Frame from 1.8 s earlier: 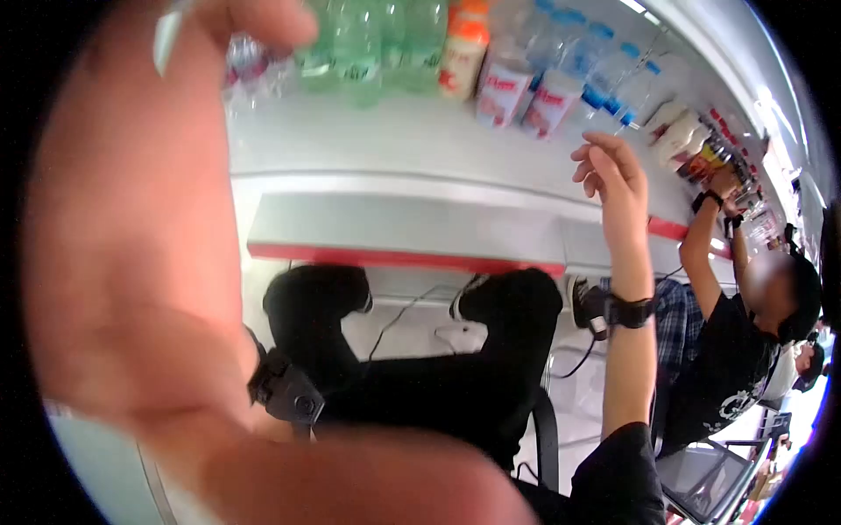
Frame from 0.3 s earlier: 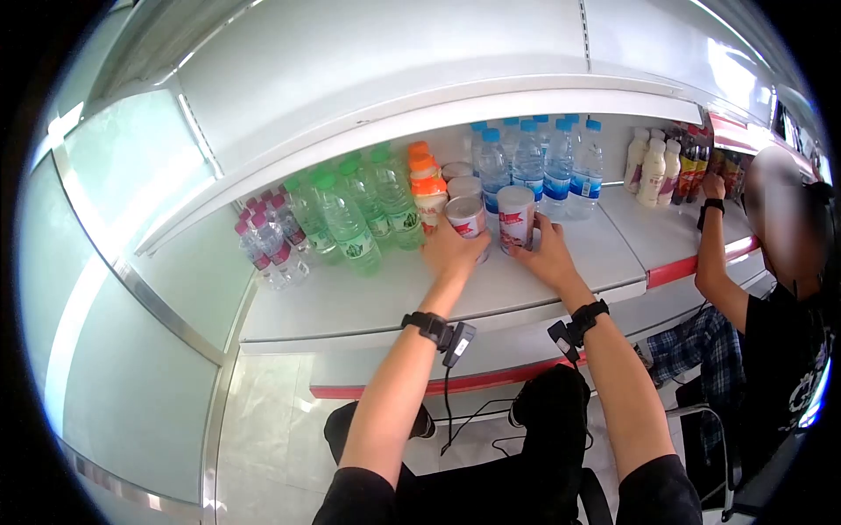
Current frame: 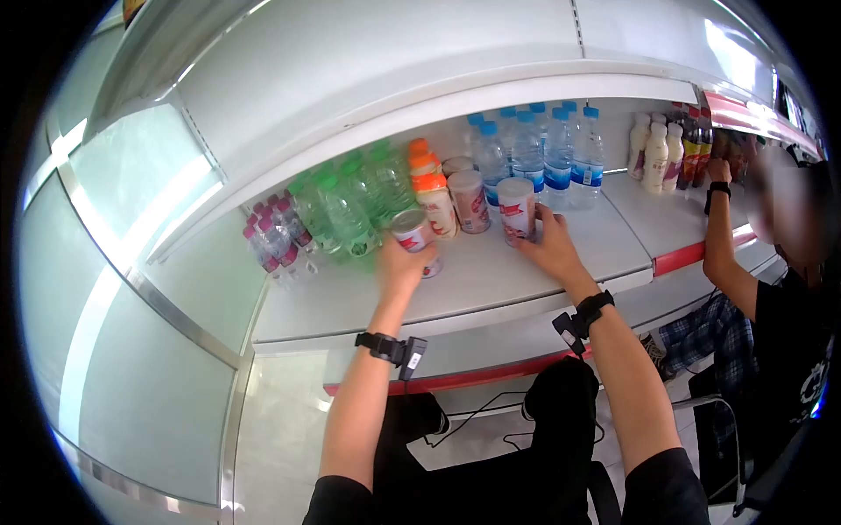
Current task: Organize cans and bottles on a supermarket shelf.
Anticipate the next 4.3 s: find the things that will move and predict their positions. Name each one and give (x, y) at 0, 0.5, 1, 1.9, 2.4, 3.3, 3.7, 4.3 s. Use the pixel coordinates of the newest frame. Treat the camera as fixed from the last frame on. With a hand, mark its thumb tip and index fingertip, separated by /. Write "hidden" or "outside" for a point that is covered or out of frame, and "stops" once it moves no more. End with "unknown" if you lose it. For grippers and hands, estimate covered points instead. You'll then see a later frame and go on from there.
white can with red label: (415, 240) (403, 242) stops
left hand: (435, 244)/(405, 224) (417, 260)/(393, 246) stops

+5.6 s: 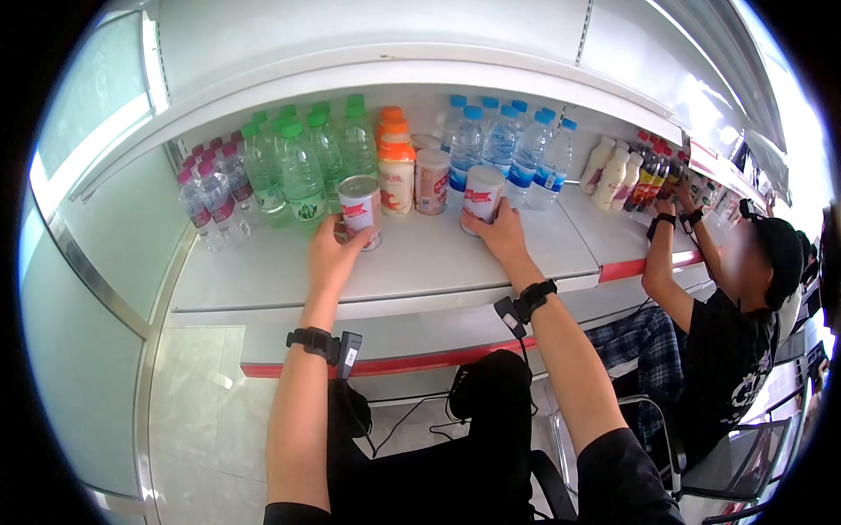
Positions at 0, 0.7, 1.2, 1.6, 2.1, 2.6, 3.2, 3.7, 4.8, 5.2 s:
white can with red label: (360, 211) (361, 212) (360, 211) (360, 211) (360, 211) (360, 211) (359, 211) (362, 212) (414, 200) (393, 217)
white can with red label: (482, 198) (482, 199) (483, 198) (482, 198) (482, 199) (482, 200) (494, 203) (518, 203) (450, 224) (496, 197)
left hand: (368, 227)/(348, 218) (369, 227)/(347, 220) (368, 227)/(348, 220) (369, 227)/(348, 220) (370, 227)/(348, 220) (370, 227)/(348, 220) (368, 228)/(347, 219) (355, 211)/(346, 208) (427, 207)/(394, 177) (414, 224)/(382, 192)
right hand: (462, 218)/(491, 203) (462, 216)/(492, 203) (462, 217)/(492, 202) (462, 216)/(492, 202) (461, 218)/(492, 203) (464, 214)/(492, 201) (477, 202)/(504, 195) (497, 198)/(528, 191) (445, 249)/(465, 207) (479, 213)/(512, 190)

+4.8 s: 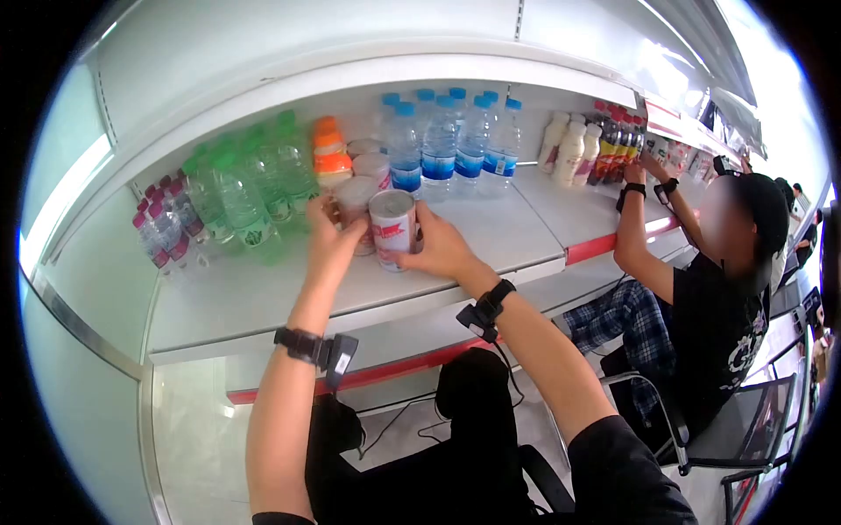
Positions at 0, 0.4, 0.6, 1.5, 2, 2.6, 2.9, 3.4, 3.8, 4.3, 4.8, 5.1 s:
white can with red label: (353, 210) (334, 231) (329, 240) (352, 218) (364, 205) (379, 213) (370, 221) (358, 228) (358, 227) (357, 228) (377, 208) (377, 208)
white can with red label: (393, 230) (442, 193) (444, 192) (416, 208) (393, 241) (420, 209) (411, 215) (405, 219) (416, 199) stops
left hand: (367, 216)/(332, 190) (355, 235)/(320, 207) (349, 258)/(314, 241) (369, 222)/(338, 202) (380, 245)/(358, 209) (371, 245)/(355, 215) (368, 244)/(343, 210) (375, 250)/(336, 212) (374, 253)/(335, 214) (372, 246)/(336, 220) (370, 247)/(364, 226) (362, 245)/(366, 241)
right hand: (390, 257)/(408, 209) (425, 212)/(458, 182) (429, 208)/(463, 177) (405, 227)/(424, 198) (405, 227)/(401, 218) (402, 224)/(427, 193) (400, 230)/(418, 195) (394, 240)/(418, 199) (404, 219)/(436, 190) (407, 217)/(421, 221) (416, 213)/(426, 217) (420, 206)/(437, 197)

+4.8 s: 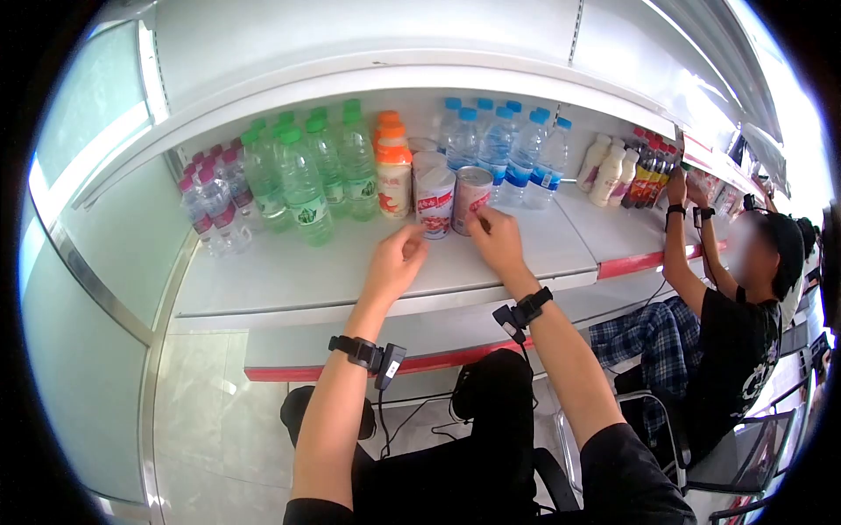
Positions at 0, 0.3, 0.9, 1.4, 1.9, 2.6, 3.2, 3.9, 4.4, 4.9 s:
white can with red label: (435, 202) (435, 202) (435, 202) (435, 202) (426, 198) (388, 204) (392, 206) (358, 208) stops
white can with red label: (472, 199) (471, 199) (499, 195) (500, 193) (501, 190) (495, 193) (443, 206) (442, 200) (405, 214) (394, 206)
pale pink can with red label: (428, 161) (428, 161) (428, 161) (428, 161) (428, 161) (428, 161) (428, 161) (428, 161) (428, 161) (424, 182)
left hand: (423, 238)/(420, 218) (416, 235)/(419, 233) (415, 235)/(419, 235) (422, 232)/(414, 225) (434, 225)/(397, 200) (401, 227)/(368, 211) (405, 224)/(371, 200) (367, 239)/(339, 224) (368, 232)/(338, 219) (365, 228)/(337, 220)
right hand: (470, 212)/(477, 217) (473, 206)/(488, 199) (485, 207)/(516, 195) (467, 211)/(476, 217) (477, 204)/(482, 211) (481, 206)/(507, 195) (436, 220)/(461, 194) (433, 223)/(455, 196) (396, 241)/(419, 206) (420, 191)/(436, 163)

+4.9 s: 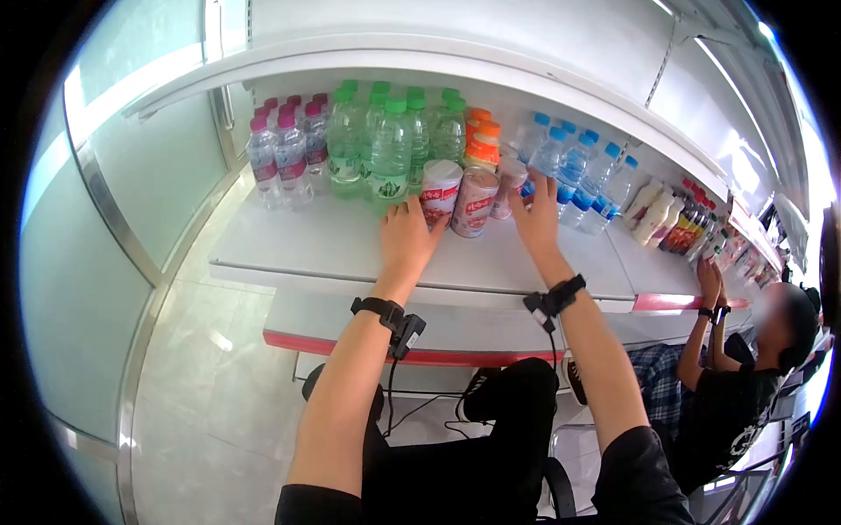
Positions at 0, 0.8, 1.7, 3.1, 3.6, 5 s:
white can with red label: (440, 192) (440, 192) (440, 193) (491, 237) (504, 237) (462, 215)
white can with red label: (474, 202) (474, 202) (474, 202) (494, 191) (495, 188) (444, 175)
pale pink can with red label: (509, 186) (531, 208) (548, 213) (520, 213) (522, 211) (544, 213)
left hand: (443, 216)/(416, 201) (443, 215)/(416, 199) (446, 213)/(428, 186) (488, 255)/(483, 192) (519, 241)/(519, 196) (479, 208)/(463, 173)
right hand: (504, 194)/(522, 171) (518, 207)/(553, 189) (533, 215)/(566, 197) (517, 233)/(538, 196) (517, 235)/(536, 196) (533, 224)/(564, 201)

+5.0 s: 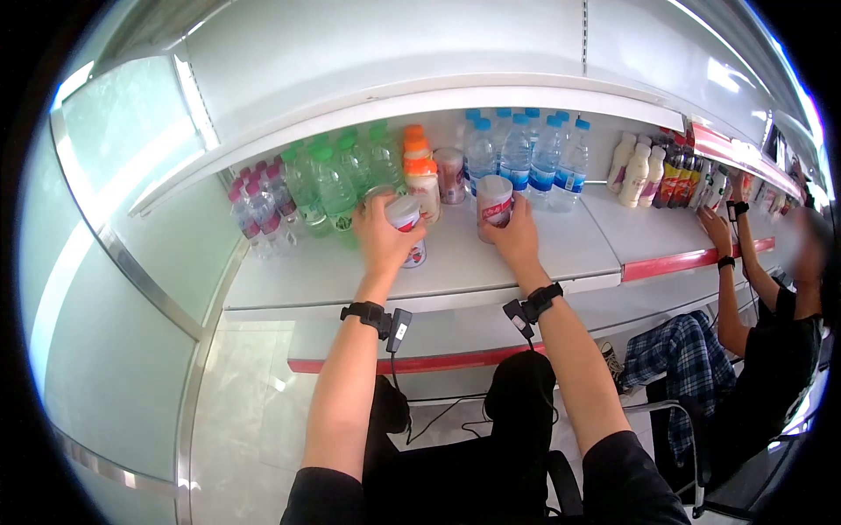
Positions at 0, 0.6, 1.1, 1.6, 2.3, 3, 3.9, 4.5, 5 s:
white can with red label: (406, 230) (400, 229) (402, 224) (407, 209) (396, 205) stops
pale pink can with red label: (494, 206) (494, 206) (492, 205) (478, 215) (384, 240) (374, 233) (373, 232) (374, 232) (402, 259)
pale pink can with red label: (449, 175) (449, 175) (449, 175) (449, 175) (449, 175) (444, 179) (434, 216) (409, 236) (401, 216)
left hand: (418, 220)/(393, 194) (410, 221)/(385, 194) (413, 236)/(397, 230) (434, 251)/(424, 230) (404, 254)/(370, 222) (389, 247)/(356, 228) (390, 247)/(352, 225) (388, 250)/(355, 226) (407, 276)/(390, 241)
right hand: (484, 220)/(513, 188) (483, 218)/(513, 189) (481, 218)/(511, 189) (469, 232)/(489, 203) (473, 224)/(468, 223) (456, 190)/(448, 155) (447, 229)/(467, 177) (416, 248)/(435, 221) (407, 272)/(415, 241)

